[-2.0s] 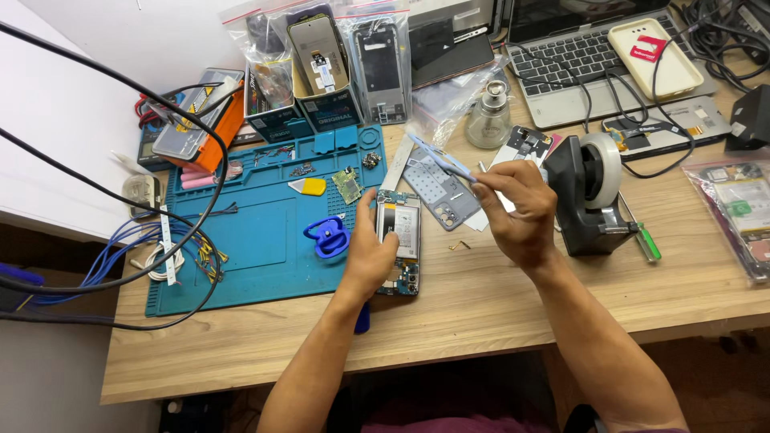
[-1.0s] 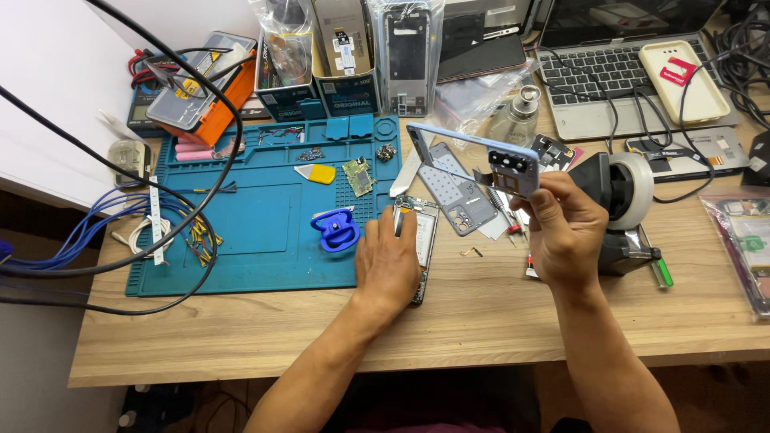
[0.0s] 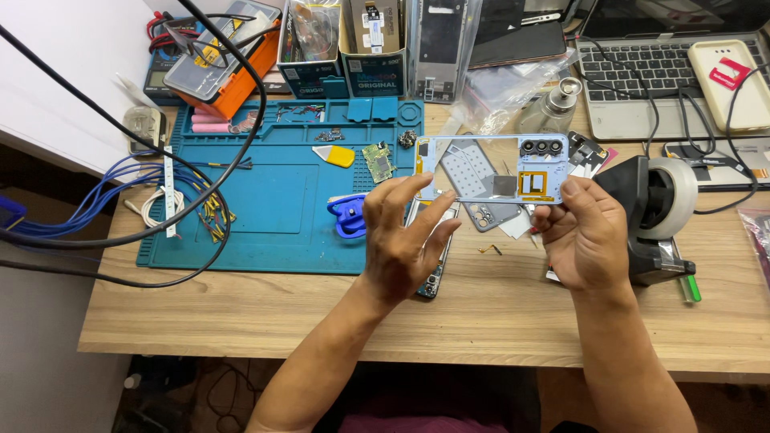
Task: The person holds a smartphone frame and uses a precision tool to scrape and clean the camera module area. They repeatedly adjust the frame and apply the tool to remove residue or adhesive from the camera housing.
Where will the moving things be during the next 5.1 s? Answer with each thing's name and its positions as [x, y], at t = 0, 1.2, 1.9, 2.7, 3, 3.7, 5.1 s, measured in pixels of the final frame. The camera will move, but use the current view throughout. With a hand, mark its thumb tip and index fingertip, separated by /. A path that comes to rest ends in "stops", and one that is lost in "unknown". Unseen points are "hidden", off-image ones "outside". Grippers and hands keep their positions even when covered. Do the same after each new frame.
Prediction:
light blue smartphone frame: [492, 168] [532, 151] [547, 144] [561, 141] [580, 137] [514, 152] [497, 247]
left hand: [461, 218]/[453, 196] [475, 216]/[468, 220] [499, 183]/[498, 171] [498, 182]/[490, 183] [497, 193]/[485, 194] [426, 151]/[440, 138] [422, 204]/[432, 176]
right hand: [566, 187]/[557, 186] [600, 176]/[588, 172] [611, 172]/[600, 169] [620, 170]/[608, 165] [631, 167]/[621, 163] [582, 181]/[575, 173] [542, 185]/[533, 176]

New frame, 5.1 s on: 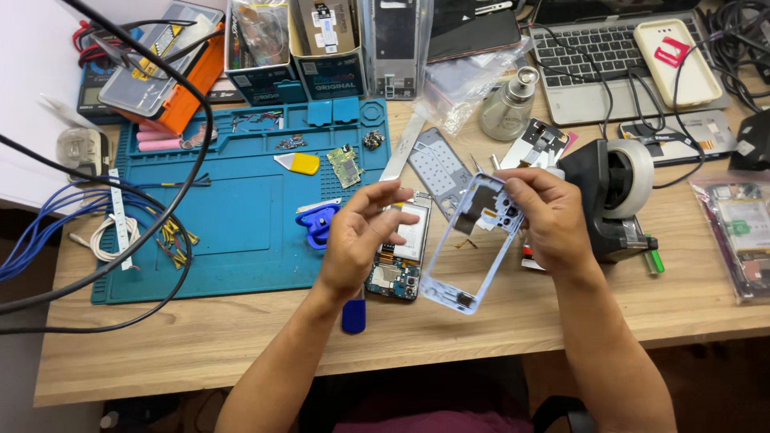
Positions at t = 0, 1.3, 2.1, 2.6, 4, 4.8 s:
light blue smartphone frame: [473, 244] [406, 189] [396, 182] [431, 224] [443, 243] [454, 259]
left hand: [394, 213]/[400, 182] [334, 185]/[349, 169] [331, 191]/[344, 175] [376, 200]/[390, 193] [396, 216]/[414, 207] [414, 223]/[423, 230]
right hand: [510, 179]/[500, 171] [515, 174]/[508, 163] [472, 246]/[476, 245] [468, 222]/[471, 220] [443, 209]/[445, 216] [446, 224]/[443, 223]

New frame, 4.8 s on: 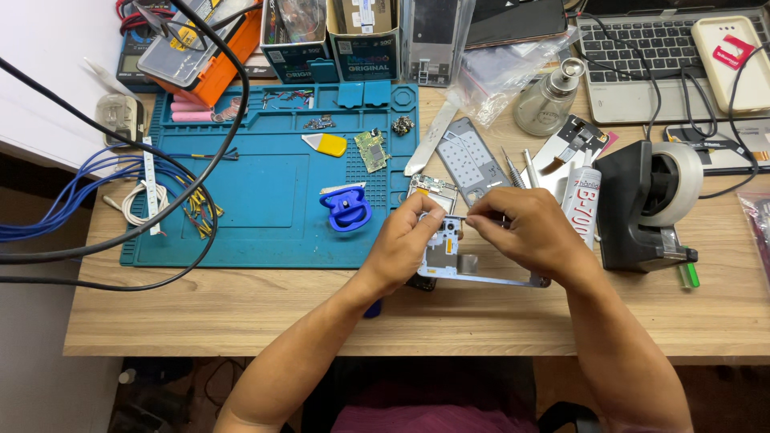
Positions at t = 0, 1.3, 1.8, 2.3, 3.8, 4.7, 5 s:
light blue smartphone frame: [479, 251] [476, 268] [474, 270] [474, 266] [477, 265] [463, 239] [460, 246]
left hand: [440, 211]/[449, 219] [446, 242]/[457, 240] [450, 244]/[460, 242] [451, 245]/[458, 242] [446, 239]/[457, 236] [453, 236]/[439, 227] [458, 243]/[434, 243]
right hand: [473, 215]/[471, 214] [466, 239]/[464, 242] [464, 242]/[471, 245] [467, 236]/[474, 239] [474, 236]/[474, 237] [471, 219]/[472, 227] [476, 232]/[478, 240]

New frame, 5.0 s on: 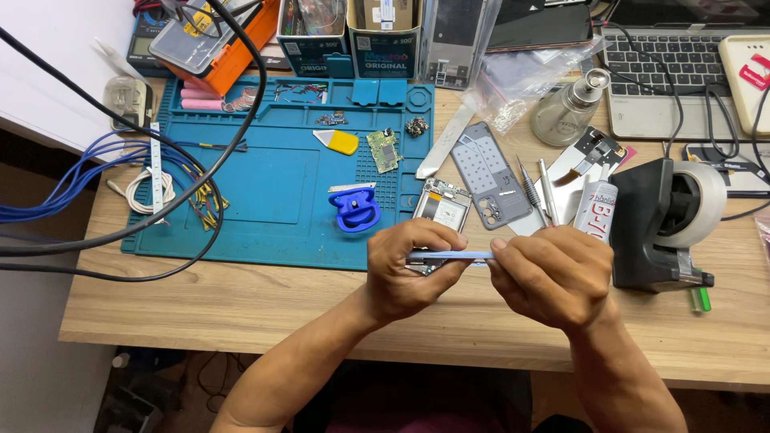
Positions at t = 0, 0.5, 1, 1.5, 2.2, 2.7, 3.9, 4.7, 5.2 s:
light blue smartphone frame: [474, 257] [473, 256] [471, 256] [464, 236] [428, 207] [427, 206] [472, 261] [478, 271] [480, 276]
left hand: [471, 255]/[447, 253] [469, 252]/[445, 255] [464, 250]/[443, 255] [445, 230]/[425, 228] [406, 192]/[387, 198] [407, 190]/[387, 197] [464, 238]/[446, 233] [443, 217]/[454, 221] [453, 230]/[462, 230]
right hand: [492, 244]/[493, 252] [490, 247]/[477, 253] [499, 242]/[472, 257] [576, 229]/[582, 228] [522, 186]/[523, 187] [520, 195]/[523, 192] [512, 216]/[504, 226] [488, 234]/[481, 216] [482, 243]/[464, 209]

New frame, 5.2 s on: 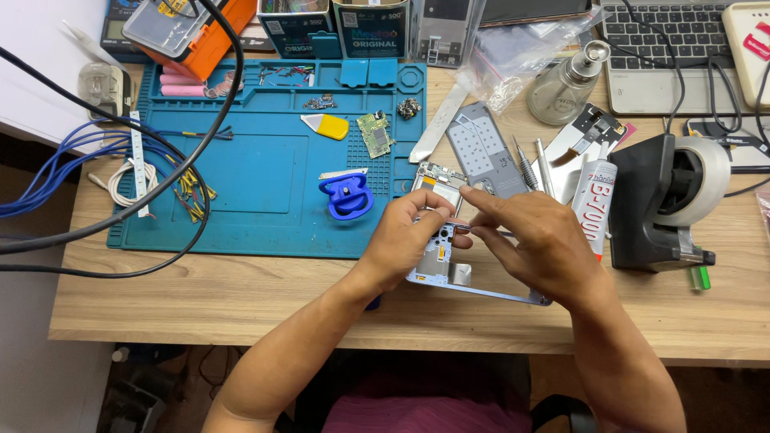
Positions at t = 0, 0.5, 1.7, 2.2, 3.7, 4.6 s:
right hand: [480, 226]/[461, 190] [482, 230]/[460, 179] [477, 226]/[472, 237] [490, 227]/[487, 227] [474, 234]/[464, 239] [485, 234]/[472, 233]

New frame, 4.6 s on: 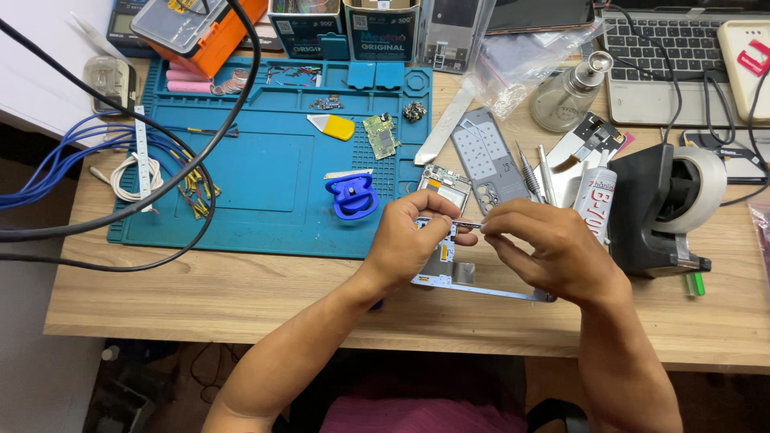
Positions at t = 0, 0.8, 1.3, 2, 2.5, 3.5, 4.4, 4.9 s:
light blue smartphone frame: [481, 257] [476, 255] [479, 257] [477, 242] [479, 242] [474, 257] [476, 254] [484, 256]
left hand: [448, 228]/[464, 220] [454, 223]/[458, 212] [458, 227]/[463, 213] [469, 233]/[458, 231] [476, 233]/[459, 232] [468, 235]/[456, 226] [472, 236]/[463, 227] [454, 227]/[473, 233]
right hand: [488, 236]/[476, 234] [486, 234]/[476, 239] [495, 231]/[486, 222] [494, 234]/[487, 241] [499, 233]/[478, 241] [486, 234]/[471, 229] [487, 231]/[471, 232] [482, 221]/[479, 226]

